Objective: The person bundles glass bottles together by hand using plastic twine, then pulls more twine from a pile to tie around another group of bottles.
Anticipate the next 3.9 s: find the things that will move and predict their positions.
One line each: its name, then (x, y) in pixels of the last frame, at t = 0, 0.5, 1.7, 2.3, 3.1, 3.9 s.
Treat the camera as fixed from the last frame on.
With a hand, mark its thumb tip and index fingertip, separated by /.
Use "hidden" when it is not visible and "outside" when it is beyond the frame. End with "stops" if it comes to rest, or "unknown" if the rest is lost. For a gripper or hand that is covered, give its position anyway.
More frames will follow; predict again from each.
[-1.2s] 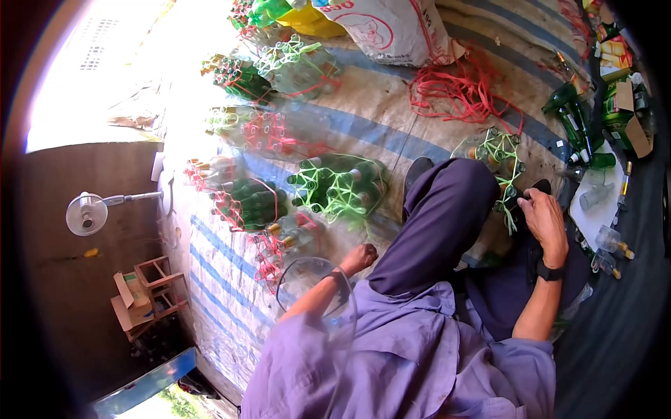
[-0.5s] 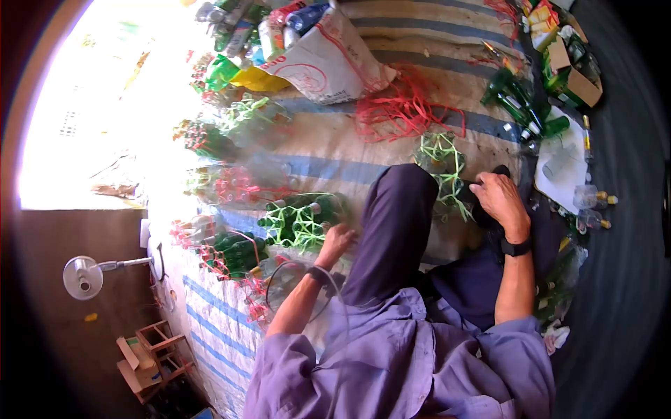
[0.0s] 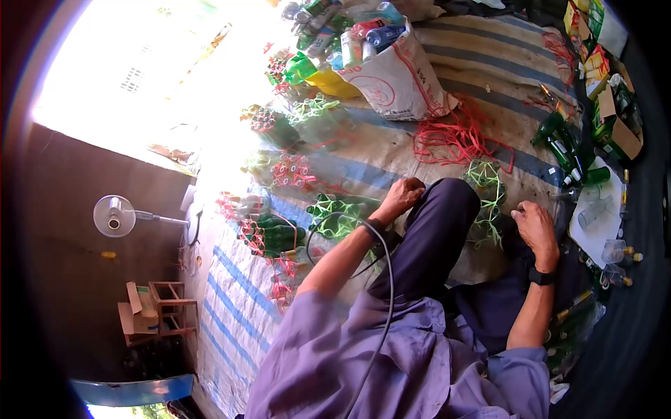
clear glass bottle bundle tied with green twine: (482, 191) (482, 191) (482, 191) (483, 186) (466, 180) (375, 158)
left hand: (425, 187)/(422, 188) (423, 193)/(425, 191) (482, 195)/(496, 183) (484, 201)/(488, 190) (469, 195)/(466, 185) (375, 144)/(366, 144)
right hand: (514, 210)/(521, 208) (519, 204)/(525, 204) (519, 162)/(524, 161) (516, 169)/(523, 172) (502, 169)/(511, 170) (502, 178)/(510, 178)

